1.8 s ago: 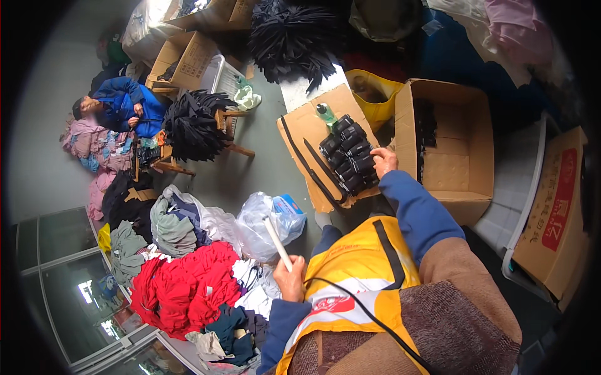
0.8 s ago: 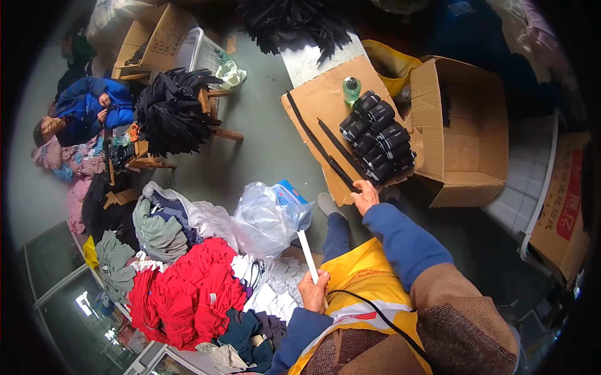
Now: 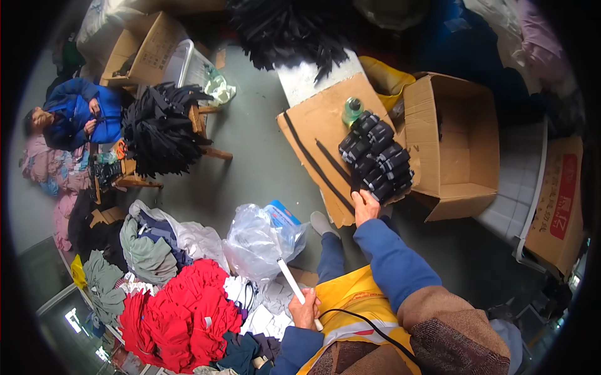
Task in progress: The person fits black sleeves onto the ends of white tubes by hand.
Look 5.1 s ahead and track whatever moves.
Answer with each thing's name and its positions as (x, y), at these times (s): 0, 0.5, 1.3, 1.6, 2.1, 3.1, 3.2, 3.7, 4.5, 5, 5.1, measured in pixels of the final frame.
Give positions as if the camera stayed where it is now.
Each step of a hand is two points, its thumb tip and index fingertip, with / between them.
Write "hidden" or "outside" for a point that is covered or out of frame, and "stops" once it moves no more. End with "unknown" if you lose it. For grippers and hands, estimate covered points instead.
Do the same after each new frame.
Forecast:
white tube: (299, 292) (314, 276) (421, 282) (409, 287) (397, 306) (446, 287) (447, 289) (453, 296) (429, 305) (426, 308) (419, 313)
black fabric strip: (336, 167) (380, 209) (440, 278) (437, 283) (429, 279) (465, 273) (464, 276) (469, 277) (460, 274) (459, 278) (458, 280)
left hand: (312, 291)/(312, 292) (338, 281)/(339, 271) (446, 285)/(438, 279) (439, 290)/(426, 287) (431, 294)/(419, 292) (444, 293)/(434, 284) (446, 290)/(442, 274) (461, 298)/(456, 282) (449, 298)/(461, 291) (445, 301)/(456, 295) (440, 305)/(452, 299)
right hand: (355, 193)/(356, 190) (383, 235)/(380, 225) (454, 288)/(447, 273) (447, 280)/(431, 273) (443, 278)/(437, 273) (477, 274)/(470, 256) (475, 276)/(471, 256) (478, 274)/(474, 247) (467, 269)/(463, 242) (463, 268)/(466, 257) (465, 270)/(471, 263)

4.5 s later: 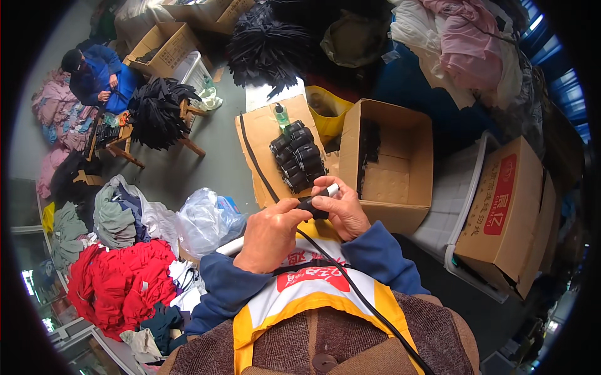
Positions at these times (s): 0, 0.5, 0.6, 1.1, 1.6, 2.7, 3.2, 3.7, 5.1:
white tube: (278, 220) (275, 223) (268, 226) (261, 223) (260, 222) (277, 216) (270, 191) (263, 200) (263, 209)
black fabric strip: (314, 206) (312, 209) (311, 211) (305, 211) (306, 208) (312, 200) (306, 188) (302, 191) (305, 195)
left hand: (298, 221)/(307, 214) (295, 223)/(303, 218) (290, 227)/(301, 223) (287, 229)/(298, 223) (284, 228)/(295, 223) (294, 218)/(301, 212) (292, 184)/(296, 173) (303, 202)/(294, 187) (294, 207)/(292, 200)
right hand: (316, 198)/(318, 181) (314, 198)/(317, 190) (318, 203)/(326, 199) (317, 213)/(311, 203) (321, 213)/(315, 199) (327, 188)/(323, 185) (326, 182)/(325, 175) (325, 182)/(318, 183) (330, 181)/(318, 184)

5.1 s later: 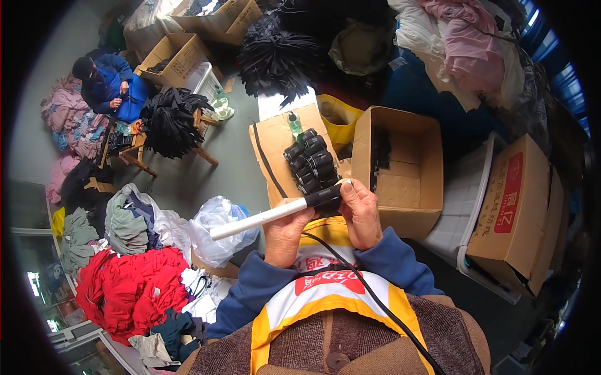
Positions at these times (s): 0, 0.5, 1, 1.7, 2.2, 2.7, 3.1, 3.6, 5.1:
black fabric strip: (322, 197) (318, 200) (314, 205) (313, 208) (315, 203) stops
left hand: (311, 209)/(309, 203) (308, 206)/(304, 198) (301, 208)/(298, 201) (299, 203)/(298, 196) (302, 207)/(295, 194) (311, 211)/(302, 195) (311, 212)/(301, 197) (304, 212)/(288, 196) (315, 211)/(306, 197)
right hand: (345, 183)/(334, 186) (341, 185)/(329, 190) (329, 200)/(328, 192) (328, 205)/(329, 201) (348, 185)/(344, 179) (328, 192)/(329, 183) (339, 186)/(336, 170) (327, 191)/(326, 185) (326, 194)/(321, 189)

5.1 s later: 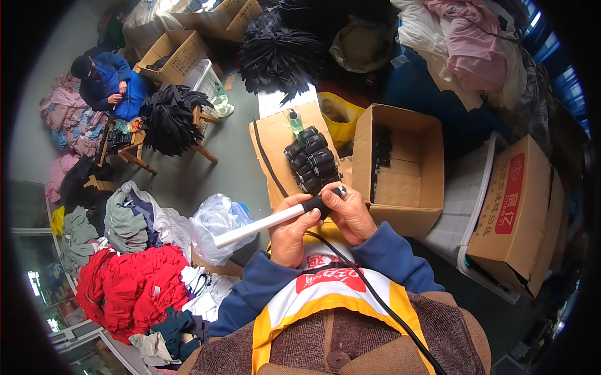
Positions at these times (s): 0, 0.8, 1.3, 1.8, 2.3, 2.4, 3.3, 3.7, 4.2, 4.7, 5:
white tube: (282, 217) (274, 206) (280, 210) (280, 210) (283, 213) (283, 212) (276, 212) stops
left hand: (317, 212)/(307, 197) (302, 205)/(293, 192) (310, 207)/(307, 193) (315, 209)/(307, 194) (315, 211)/(309, 195) (313, 210)/(308, 194) (308, 210)/(300, 197) (316, 216)/(309, 197) (307, 212)/(303, 199) (308, 210)/(303, 199) (314, 214)/(306, 197)
right hand: (327, 194)/(322, 189) (346, 181)/(342, 170) (320, 201)/(322, 187) (322, 198)/(323, 191) (322, 200)/(326, 188) (325, 199)/(328, 186) (340, 189)/(336, 181) (324, 201)/(321, 191) (332, 190)/(326, 184) (326, 197)/(325, 185) (322, 201)/(322, 193)

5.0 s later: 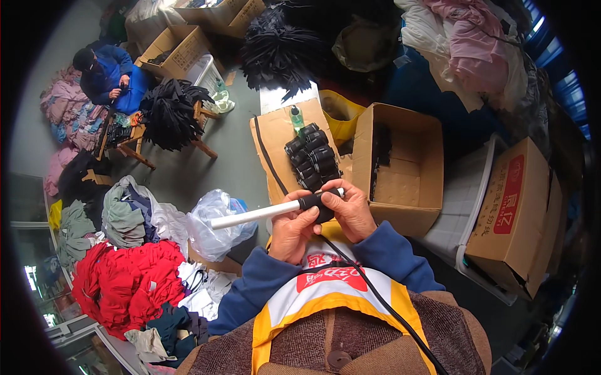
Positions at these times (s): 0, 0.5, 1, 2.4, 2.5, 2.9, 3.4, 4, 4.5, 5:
white tube: (278, 209) (282, 209) (280, 212) (260, 198) (261, 197) (251, 194) (246, 201) (242, 188) (246, 192) (257, 192)
black fabric strip: (316, 204) (317, 203) (314, 207) (303, 206) (304, 206) (294, 201) (302, 206) (294, 199) (293, 197) (301, 197)
left hand: (315, 208)/(307, 191) (312, 209)/(307, 194) (315, 208)/(309, 194) (292, 196)/(292, 195) (291, 196)/(289, 193) (280, 190)/(282, 192) (296, 202)/(292, 194) (276, 189)/(275, 187) (275, 187)/(274, 185) (285, 187)/(286, 187)
right hand: (323, 196)/(323, 187) (324, 197)/(326, 183) (321, 200)/(322, 191) (328, 206)/(342, 201) (332, 202)/(343, 193) (332, 201)/(341, 196) (332, 205)/(328, 202) (322, 202)/(328, 196) (322, 196)/(323, 191) (321, 198)/(319, 187)

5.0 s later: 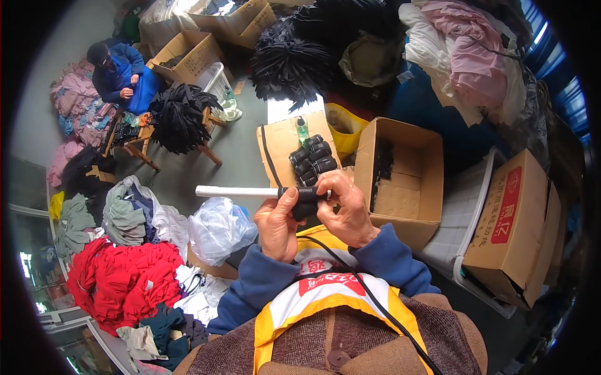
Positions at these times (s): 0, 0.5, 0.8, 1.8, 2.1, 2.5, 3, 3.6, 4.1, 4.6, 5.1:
white tube: (263, 192) (276, 188) (295, 179) (357, 214) (348, 226) (333, 224) (328, 213) (322, 207) (314, 206) (310, 206) (294, 224)
black fabric strip: (304, 200) (314, 199) (331, 205) (370, 255) (358, 262) (350, 262) (347, 247) (342, 244) (338, 241) (339, 237) (344, 244)
left hand: (290, 189)/(291, 190) (301, 187)/(301, 188) (323, 189)/(321, 190) (372, 235)/(368, 238) (364, 242)/(364, 243) (353, 245)/(352, 244) (350, 228)/(345, 232) (339, 225)/(346, 224) (337, 231)/(342, 224) (340, 233)/(342, 224) (340, 248)/(342, 232)
right hand: (323, 201)/(321, 190) (334, 205)/(339, 193) (354, 217)/(355, 214) (378, 270)/(386, 279) (367, 275)/(378, 265) (365, 281)/(372, 265) (349, 254)/(366, 241) (352, 247)/(361, 244) (362, 253)/(361, 239) (352, 254)/(363, 244) (369, 256)/(372, 246)

